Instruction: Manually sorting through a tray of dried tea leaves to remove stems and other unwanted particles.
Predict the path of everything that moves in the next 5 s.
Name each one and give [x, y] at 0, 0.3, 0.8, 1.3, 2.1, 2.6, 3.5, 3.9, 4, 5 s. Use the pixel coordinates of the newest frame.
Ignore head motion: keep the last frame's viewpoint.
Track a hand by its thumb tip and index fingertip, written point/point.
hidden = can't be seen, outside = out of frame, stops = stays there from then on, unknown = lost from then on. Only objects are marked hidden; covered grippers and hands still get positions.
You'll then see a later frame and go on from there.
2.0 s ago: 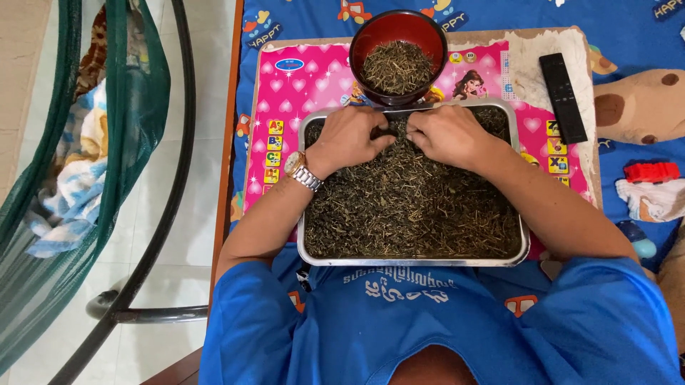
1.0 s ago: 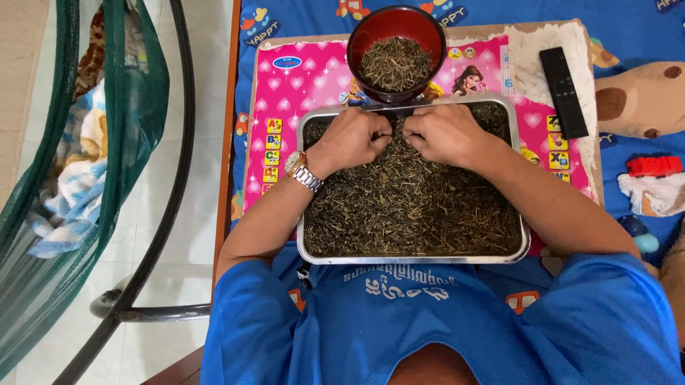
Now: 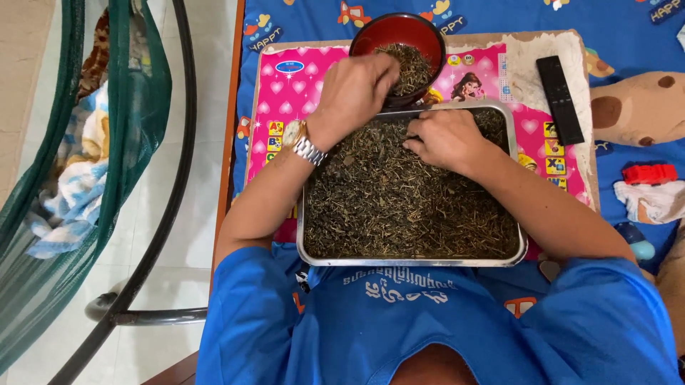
left hand: [390, 74]/[393, 79] [375, 138]/[373, 139] [376, 147]/[374, 146] [377, 149]/[373, 148] [390, 144]/[388, 145] [397, 76]/[398, 68] [380, 156]/[378, 154] [382, 151]/[383, 149] [382, 148]/[383, 147] [385, 154]/[384, 154]
right hand: [407, 145]/[415, 136] [408, 150]/[410, 149] [412, 155]/[410, 152] [414, 150]/[415, 149] [402, 153]/[403, 146] [398, 155]/[396, 151] [404, 155]/[407, 150] stops

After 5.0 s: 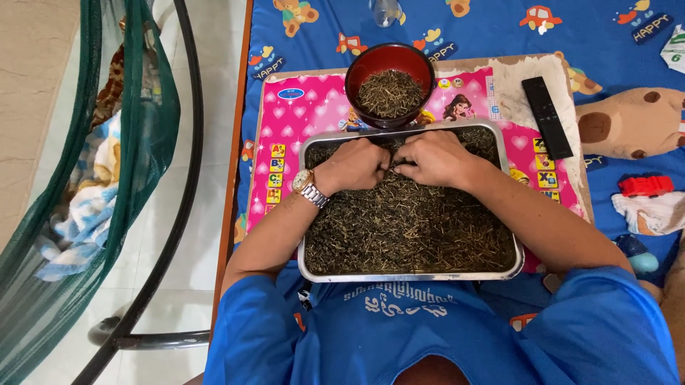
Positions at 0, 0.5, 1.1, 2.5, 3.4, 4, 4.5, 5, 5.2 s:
left hand: [381, 175]/[381, 175] [381, 174]/[382, 176] [375, 165]/[379, 172] [377, 153]/[374, 156] [370, 167]/[369, 168] [376, 170]/[377, 167] [380, 175]/[375, 177] [377, 147]/[375, 159] [377, 107]/[376, 108]
right hand: [399, 173]/[400, 168] [398, 165]/[400, 160] [404, 370]/[399, 372] [410, 171]/[411, 167] [409, 164]/[413, 154] [411, 164]/[409, 160] [410, 172]/[410, 170] [401, 170]/[404, 165] [402, 173]/[404, 169]

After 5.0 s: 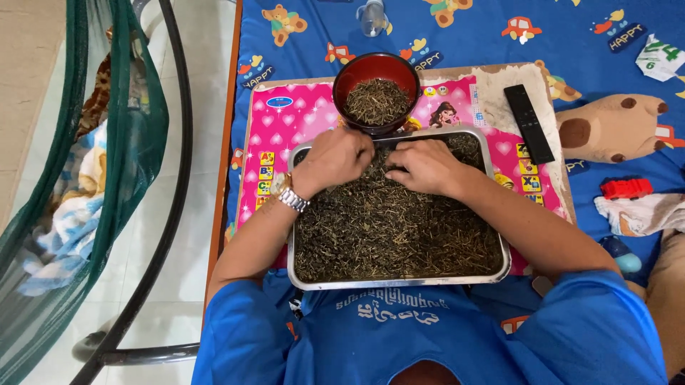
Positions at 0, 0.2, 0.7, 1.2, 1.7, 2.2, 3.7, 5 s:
left hand: [366, 153]/[364, 164] [365, 113]/[364, 114] [366, 178]/[365, 175] [364, 179]/[359, 176] [368, 172]/[366, 173] [370, 167]/[372, 170] [378, 174]/[379, 155] [370, 176]/[370, 175]
right hand: [390, 175]/[393, 170] [391, 177]/[393, 174] [390, 177]/[393, 168] [391, 178]/[393, 172] [396, 178]/[395, 174] [390, 169]/[391, 165] [404, 129]/[404, 135] [394, 172]/[398, 170]

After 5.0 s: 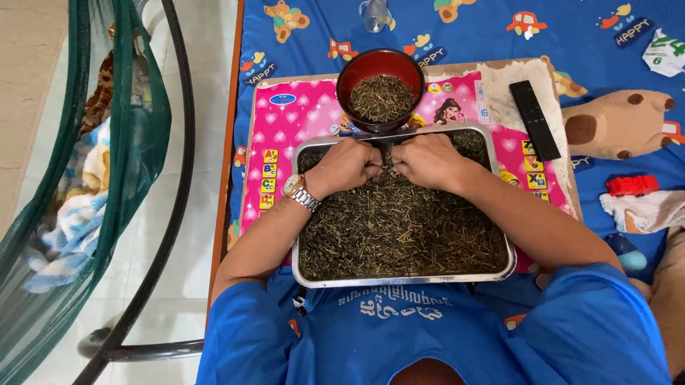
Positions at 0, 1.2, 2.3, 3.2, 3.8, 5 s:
left hand: [375, 174]/[374, 172] [379, 160]/[377, 161] [370, 96]/[376, 93] [372, 170]/[370, 173] [378, 160]/[374, 163] [369, 210]/[370, 176]
right hand: [399, 170]/[402, 168] [392, 158]/[394, 159] [387, 102]/[382, 96] [400, 170]/[406, 169] [397, 169]/[398, 162] [418, 213]/[407, 173]

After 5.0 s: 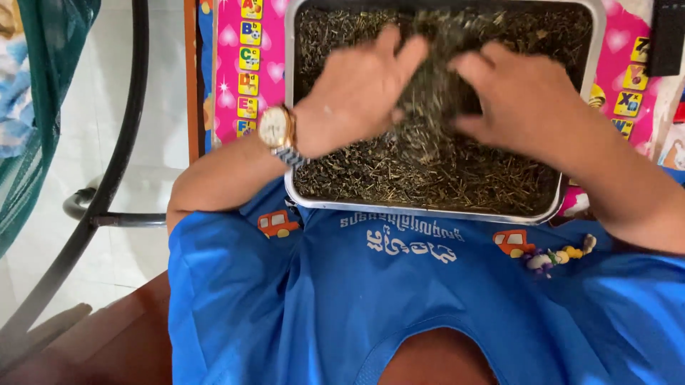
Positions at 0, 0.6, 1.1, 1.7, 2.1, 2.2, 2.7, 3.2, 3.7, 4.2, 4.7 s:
dried tea leaves: [430, 123] [431, 119] [434, 129] [435, 131] [435, 128] [440, 129] [443, 128] [439, 128] [438, 127] [438, 127] [440, 133]
left hand: [392, 114]/[406, 64] [381, 106]/[389, 83] [426, 56]/[419, 50] [442, 39]/[430, 45] [426, 44]/[426, 43] [429, 39]/[430, 38] outside [435, 58]/[438, 59] [427, 69]/[430, 55] [426, 68]/[428, 57] [432, 48]/[433, 41]
right hand: [458, 126]/[458, 62] [462, 102]/[471, 78] [454, 54]/[456, 34] [460, 33]/[449, 29] outside outside [465, 41]/[464, 21] [447, 65]/[452, 58] [453, 50]/[461, 43] outside [462, 68]/[465, 51]

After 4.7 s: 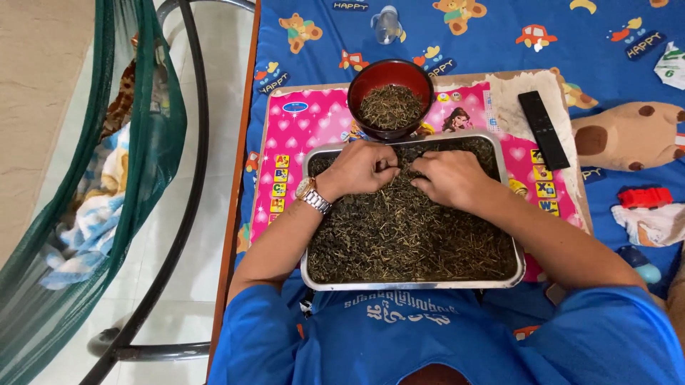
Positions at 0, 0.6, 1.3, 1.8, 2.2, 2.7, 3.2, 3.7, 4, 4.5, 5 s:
left hand: [394, 172]/[393, 168] [394, 175]/[393, 170] [395, 176]/[392, 170] [395, 177]/[391, 171] [395, 177]/[390, 171] [391, 170]/[390, 166] [388, 178]/[389, 176] [386, 181]/[382, 179] [390, 196]/[391, 188] [393, 181]/[397, 175] [404, 176]/[400, 172]
right hand: [418, 182]/[419, 172] [416, 180]/[418, 176] [416, 181]/[418, 175] [416, 181]/[418, 175] [416, 181]/[417, 175] [417, 181]/[422, 180] [407, 189]/[409, 181] [418, 184]/[423, 176] [413, 194]/[410, 185] [411, 176]/[408, 166] [405, 178]/[404, 173]

